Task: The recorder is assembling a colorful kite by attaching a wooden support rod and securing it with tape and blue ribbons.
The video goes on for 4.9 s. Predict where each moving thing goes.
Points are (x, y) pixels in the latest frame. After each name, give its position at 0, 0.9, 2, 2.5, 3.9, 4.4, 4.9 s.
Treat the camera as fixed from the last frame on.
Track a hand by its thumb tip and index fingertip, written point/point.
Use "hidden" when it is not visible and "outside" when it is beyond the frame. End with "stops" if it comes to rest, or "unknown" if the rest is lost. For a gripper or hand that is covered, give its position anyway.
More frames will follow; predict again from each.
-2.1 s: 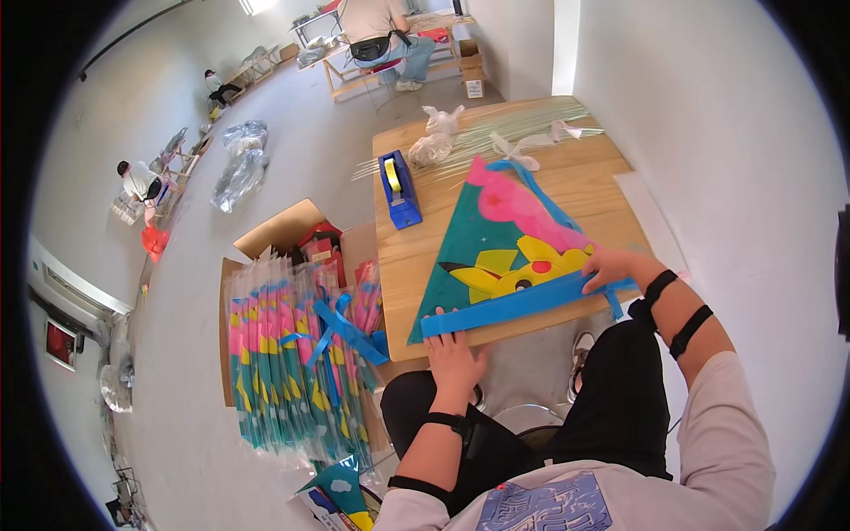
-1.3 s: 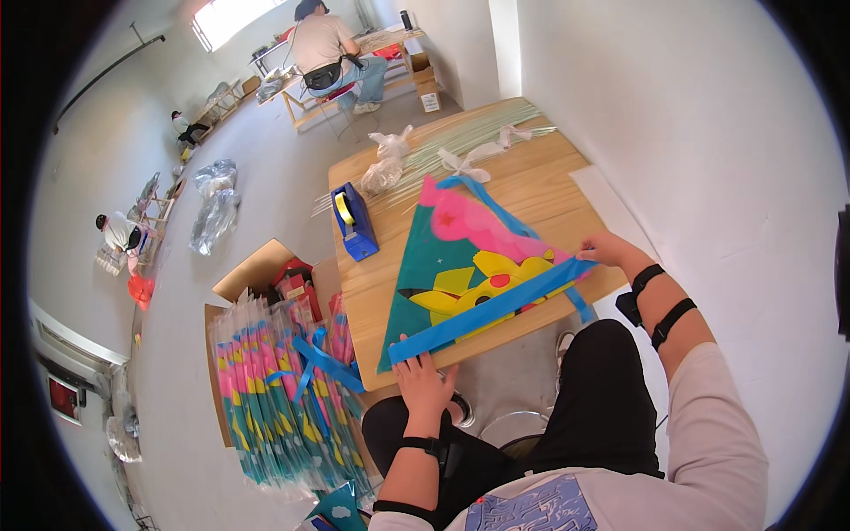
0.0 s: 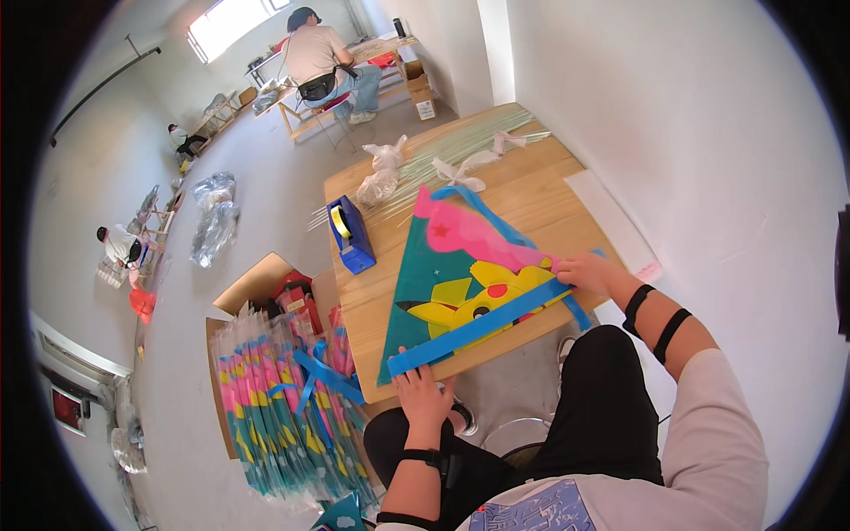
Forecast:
left hand: (452, 377)/(417, 352) (411, 376)/(404, 366) (399, 361)/(389, 361) (396, 365)/(381, 360) (403, 368)/(404, 364) (523, 339)/(517, 309) (550, 333)/(536, 299)
right hand: (570, 285)/(566, 281) (551, 292)/(562, 275) (552, 292)/(564, 275) (553, 292)/(564, 274) (547, 292)/(561, 273) (547, 293)/(559, 275) (573, 265)/(585, 254)

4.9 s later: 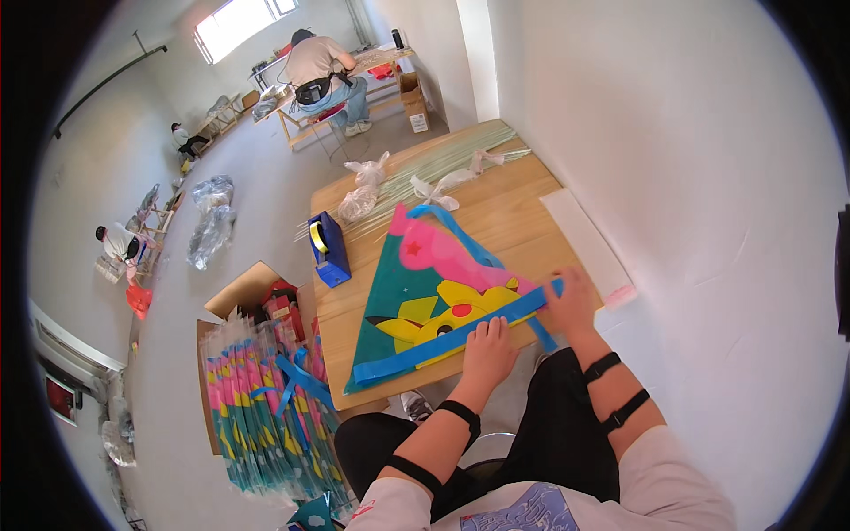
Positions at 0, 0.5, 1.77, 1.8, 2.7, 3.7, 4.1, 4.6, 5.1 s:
left hand: (516, 353)/(502, 319) (513, 359)/(500, 326) (520, 366)/(508, 336) (521, 367)/(508, 337) (521, 372)/(505, 332) (517, 373)/(503, 334) stops
right hand: (542, 286)/(555, 275) (555, 302)/(560, 310) (472, 342)/(466, 334) (472, 342)/(465, 335) (497, 319)/(488, 303) (506, 328)/(507, 299) (504, 332)/(502, 306) (506, 334)/(495, 323) (504, 336)/(498, 329)

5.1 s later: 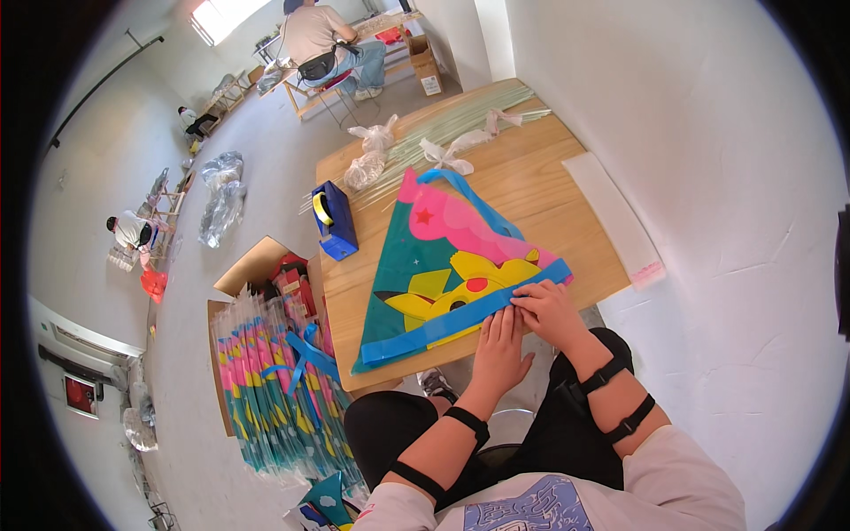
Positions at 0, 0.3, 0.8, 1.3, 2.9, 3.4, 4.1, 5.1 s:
left hand: (531, 355)/(518, 312) (496, 348)/(497, 329) (421, 324)/(418, 320) (430, 315)/(414, 315) (435, 334)/(421, 327) (448, 347)/(443, 327) (465, 347)/(452, 324) (464, 347)/(451, 324)
right hand: (523, 312)/(517, 304) (524, 311)/(516, 304) (527, 316)/(516, 301) (529, 317)/(518, 301) (521, 333)/(511, 303) (524, 334)/(517, 301) (528, 328)/(521, 298) (543, 318)/(538, 281)

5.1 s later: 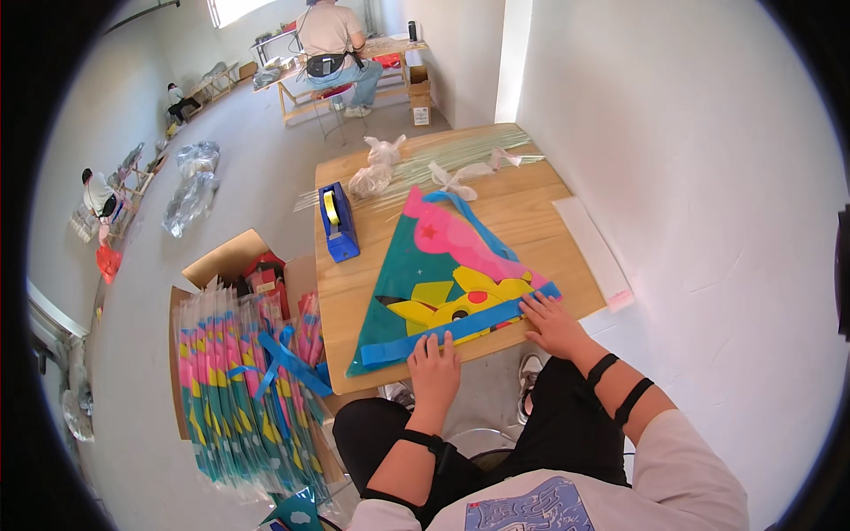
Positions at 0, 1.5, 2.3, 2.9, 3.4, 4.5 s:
left hand: (458, 356)/(447, 334) (439, 347)/(440, 339) (431, 314)/(424, 310) (433, 313)/(423, 311) (430, 309)/(421, 302) unknown
right hand: (528, 334)/(526, 301) (516, 320)/(509, 309) (493, 289)/(500, 289) (496, 289)/(504, 286) (506, 282)/(510, 269) (520, 312)/(534, 281)

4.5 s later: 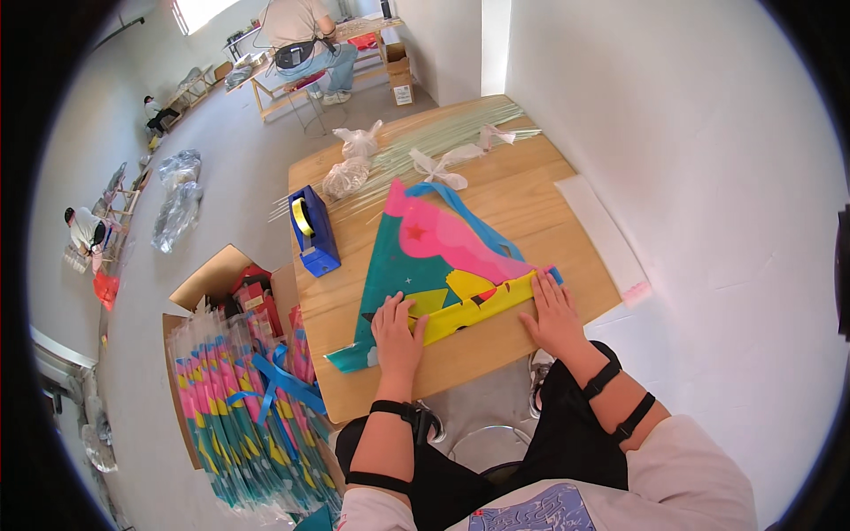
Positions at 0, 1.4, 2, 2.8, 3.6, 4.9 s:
right hand: (525, 314)/(538, 278) (486, 333)/(484, 293) (491, 327)/(487, 293) unknown

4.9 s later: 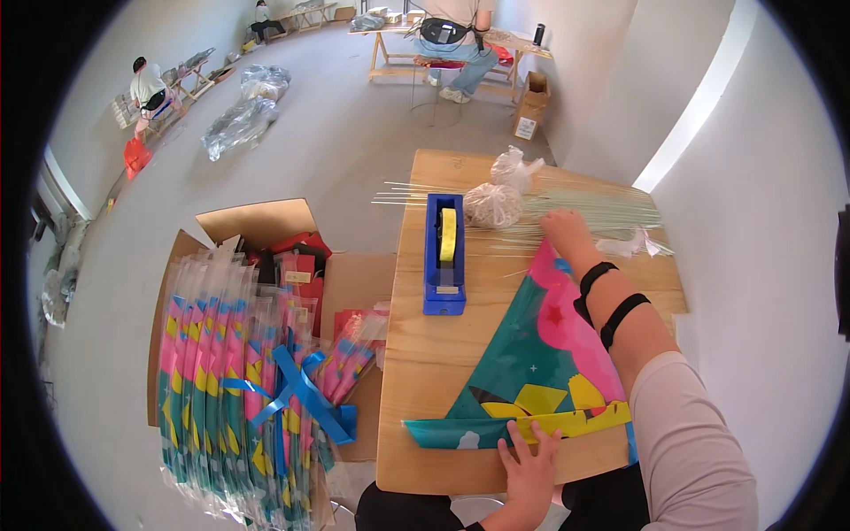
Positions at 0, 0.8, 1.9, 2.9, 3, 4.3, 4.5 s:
thin pale support rod: hidden (592, 213) (535, 413) hidden hidden hidden hidden
left hand: (544, 459)/(555, 431) (545, 453)/(552, 424) (536, 449)/(535, 418) (545, 465)/(554, 428) (544, 464)/(555, 428) (551, 467)/(553, 438) (547, 465)/(558, 435)
right hand: (551, 226)/(546, 226) (605, 226)/(599, 220) (501, 424)/(489, 418) (600, 226)/(598, 224) (599, 225)/(597, 224) (535, 194)/(534, 196) (532, 194)/(532, 195)

